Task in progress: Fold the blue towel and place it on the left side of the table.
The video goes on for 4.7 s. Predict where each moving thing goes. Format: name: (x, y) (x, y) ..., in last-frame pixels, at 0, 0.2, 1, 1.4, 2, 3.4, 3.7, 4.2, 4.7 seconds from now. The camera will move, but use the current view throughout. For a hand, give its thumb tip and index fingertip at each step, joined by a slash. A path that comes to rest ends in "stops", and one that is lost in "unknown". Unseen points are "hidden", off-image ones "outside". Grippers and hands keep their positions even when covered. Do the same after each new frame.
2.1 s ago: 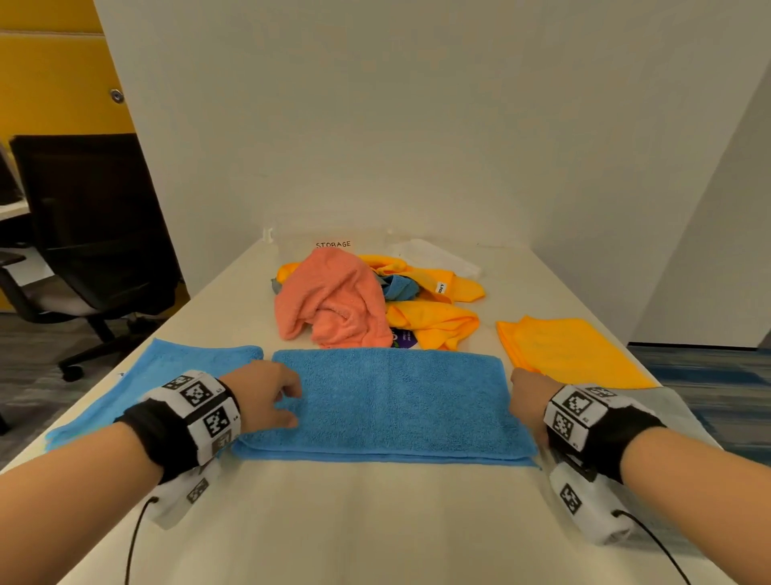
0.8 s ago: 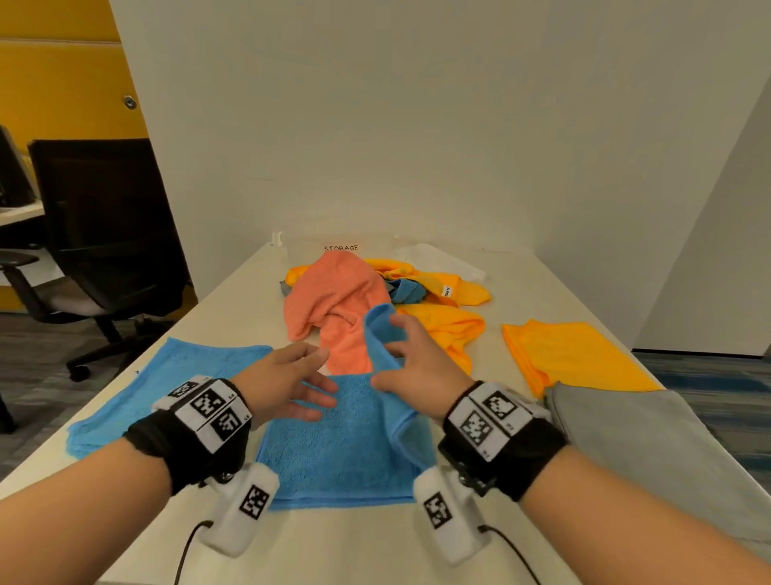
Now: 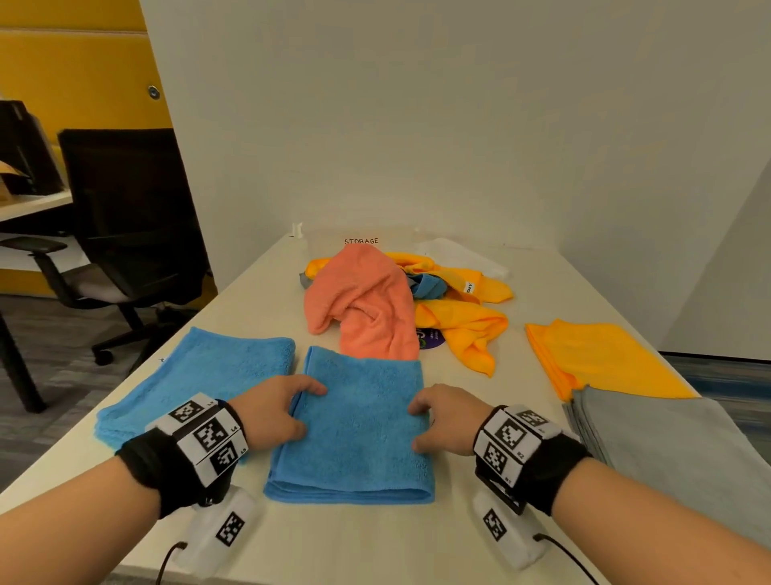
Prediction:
blue towel: (357, 425) (361, 426) (372, 419) (374, 413) (363, 416) (201, 323) (167, 298) (161, 283) (122, 316)
left hand: (306, 426)/(328, 387) (301, 438)/(323, 396) (297, 443)/(327, 393) (296, 442)/(325, 390) (298, 443)/(324, 394) (230, 361)/(243, 315) (191, 323)/(217, 317) (170, 268)/(186, 272) (155, 324)/(179, 300)
right hand: (410, 444)/(409, 404) (409, 462)/(408, 413) (411, 382)/(409, 377) (402, 376)/(411, 373) (429, 355)/(430, 360) (367, 336)/(356, 314) (363, 320)/(344, 314) (327, 302)/(323, 308) (267, 314)/(270, 338)

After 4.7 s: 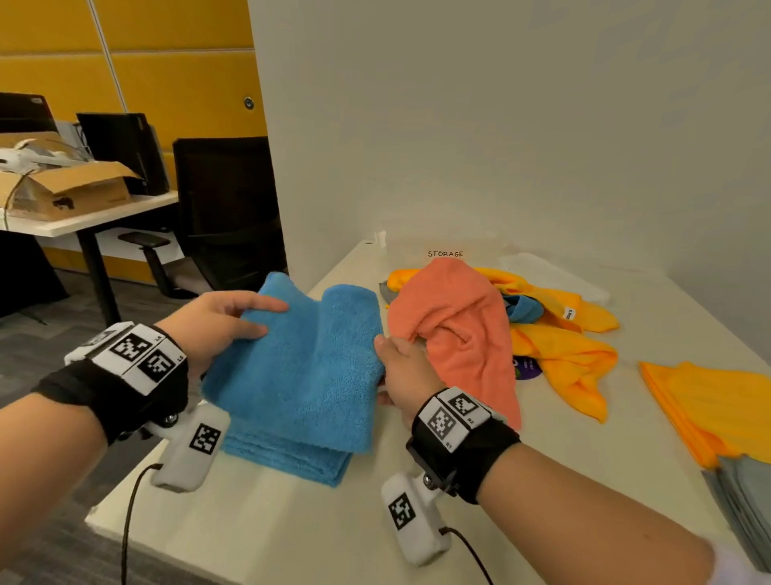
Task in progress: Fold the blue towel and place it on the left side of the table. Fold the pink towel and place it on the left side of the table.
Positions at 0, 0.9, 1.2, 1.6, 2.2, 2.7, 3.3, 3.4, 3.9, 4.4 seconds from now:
blue towel: (304, 365) (305, 393) (311, 398) (317, 401) (316, 420) stops
pink towel: (458, 332) (458, 332) (458, 332) (458, 332) (465, 332) (477, 329) (594, 346) (628, 369) (638, 406) (608, 329)
left hand: (263, 335)/(285, 311) (248, 385)/(285, 330) (253, 399)/(285, 359) (269, 402)/(272, 360) (315, 371)/(333, 350) (487, 391)/(484, 366) (469, 304)/(474, 303) (461, 292)/(462, 296) (455, 229)/(446, 242) (436, 155)/(429, 172)
right hand: (367, 332)/(367, 357) (321, 431)/(340, 401) (323, 447)/(345, 396) (337, 439)/(364, 378) (493, 429)/(500, 413) (521, 393)/(524, 406) outside outside outside outside

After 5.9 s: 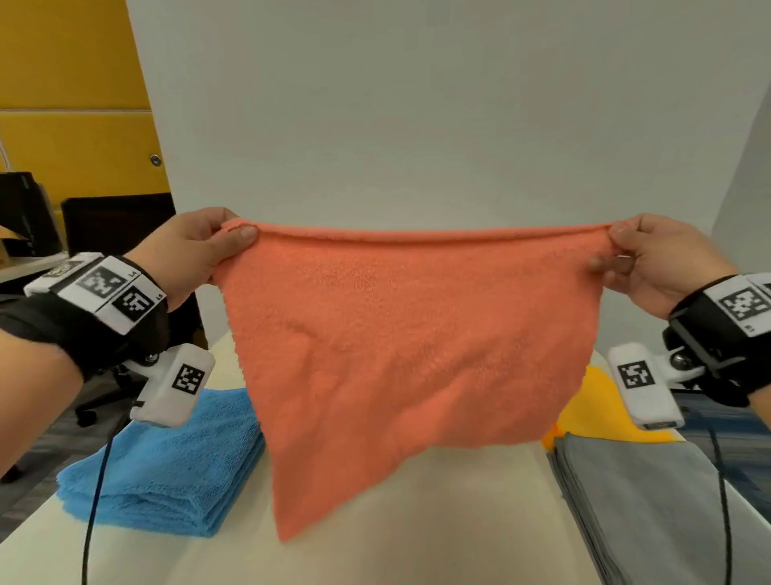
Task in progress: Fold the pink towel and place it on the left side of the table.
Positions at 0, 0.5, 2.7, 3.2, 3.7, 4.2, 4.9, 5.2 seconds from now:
pink towel: (412, 344) (402, 279) (410, 470) (408, 489) (410, 481) stops
left hand: (261, 230)/(257, 240) (226, 201)/(224, 207) (293, 410)/(284, 410) (292, 405)/(286, 413) (297, 390)/(296, 392) (404, 484)/(413, 434) (401, 480)/(380, 397) (346, 490)/(336, 403)
right hand: (611, 226)/(616, 230) (589, 222)/(615, 212) (517, 421)/(513, 430) (517, 423)/(514, 435) (530, 398)/(534, 406) (436, 484)/(427, 482) (442, 427)/(457, 409) (503, 463)/(533, 441)

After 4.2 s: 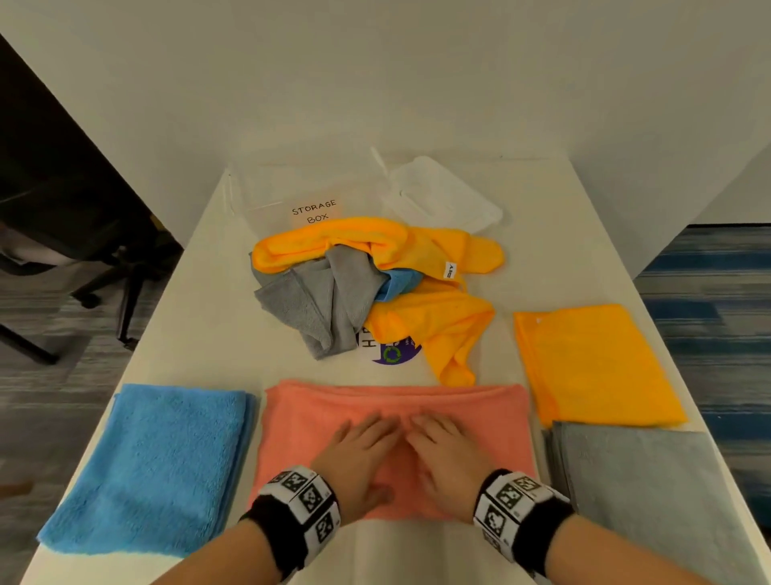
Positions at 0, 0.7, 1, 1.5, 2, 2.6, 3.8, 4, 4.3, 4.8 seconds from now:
pink towel: (398, 446) (398, 446) (398, 446) (376, 450) (318, 447) (322, 443) (316, 425) (303, 429) (316, 437) (312, 426)
left hand: (394, 488)/(402, 421) (390, 489)/(365, 381) (336, 497)/(316, 389) (339, 470)/(317, 381) (283, 441)/(285, 392) (294, 476)/(308, 411) (333, 449)/(347, 417) (314, 405)/(335, 409) (333, 503)/(344, 424) (320, 435)/(342, 410)
right hand: (425, 492)/(416, 468) (434, 428)/(451, 379) (495, 445)/(529, 410) (427, 424)/(446, 388) (347, 427)/(340, 397) (338, 468)/(348, 395) (370, 417)/(369, 385) (399, 405)/(388, 368) (376, 415)/(382, 371) (376, 398)/(386, 364)

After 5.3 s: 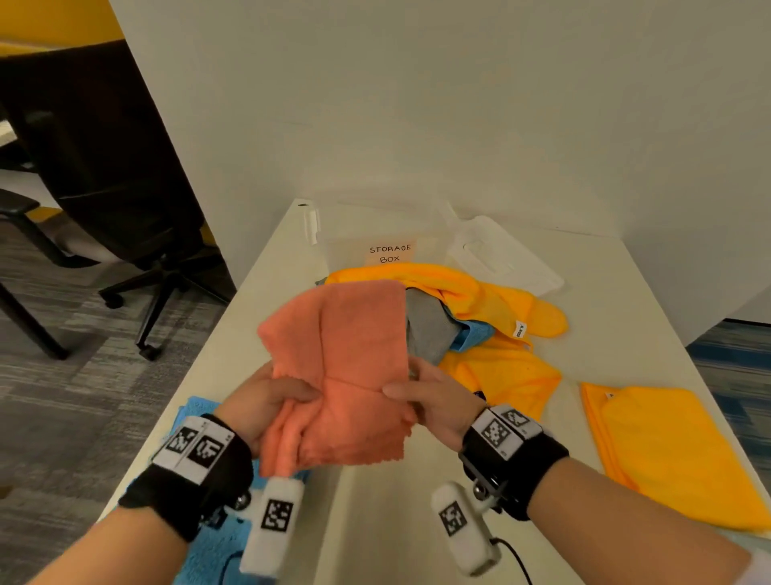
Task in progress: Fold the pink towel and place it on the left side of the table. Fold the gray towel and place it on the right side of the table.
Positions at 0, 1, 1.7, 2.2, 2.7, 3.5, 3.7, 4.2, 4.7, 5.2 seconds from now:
pink towel: (341, 374) (284, 353) stops
gray towel: (428, 323) (428, 323) (428, 323) (414, 300) (479, 272) (620, 333) (706, 418) (657, 560) hidden (574, 431)
left hand: (322, 406)/(329, 366) (252, 357)/(245, 343) (243, 348)/(241, 323) (368, 363)/(385, 342) (396, 305)/(405, 301) (361, 214)/(364, 216) (384, 236)/(359, 236) (340, 233)/(347, 248) (579, 335)/(545, 309) (373, 276)/(347, 283)
right hand: (377, 391)/(378, 360) (316, 376)/(324, 379) (364, 396)/(364, 387) (402, 403)/(397, 389) (435, 342)/(438, 340) (638, 318)/(641, 341) (682, 315)/(683, 340) (659, 370)/(683, 384) (537, 325)/(539, 317) (674, 275)/(682, 298)

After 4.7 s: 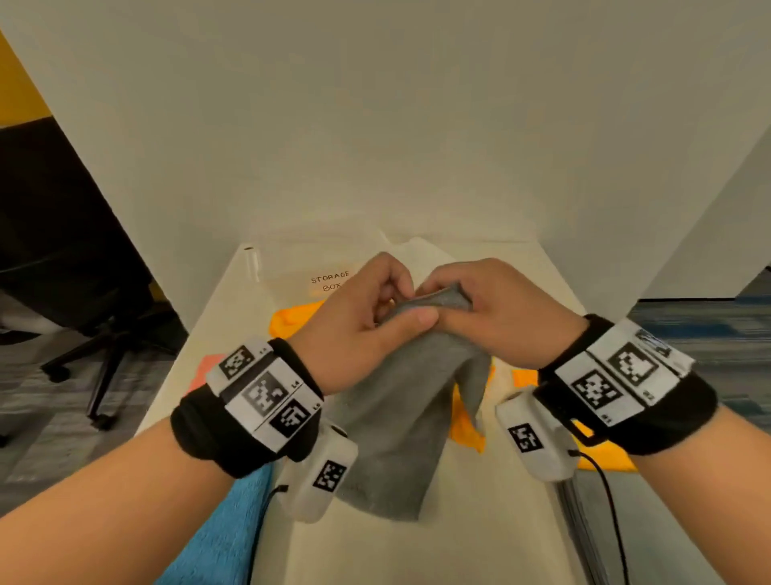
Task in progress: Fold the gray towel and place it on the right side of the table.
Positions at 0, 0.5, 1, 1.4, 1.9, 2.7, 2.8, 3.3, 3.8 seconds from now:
gray towel: (407, 404) (411, 376) (407, 392) (418, 574) (422, 574) (420, 526) stops
left hand: (436, 316)/(416, 302) (293, 298)/(275, 309) (280, 418)/(261, 400) outside (309, 501)/(303, 503) (304, 456)/(312, 439) (308, 473)/(321, 434) (407, 578)/(405, 487) outside/(351, 468)
right hand: (410, 314)/(415, 308) (533, 264)/(541, 281) (565, 394)/(570, 404) outside (536, 504)/(542, 504) (531, 456)/(531, 451) (538, 455)/(537, 435) (409, 557)/(413, 480) outside/(497, 481)

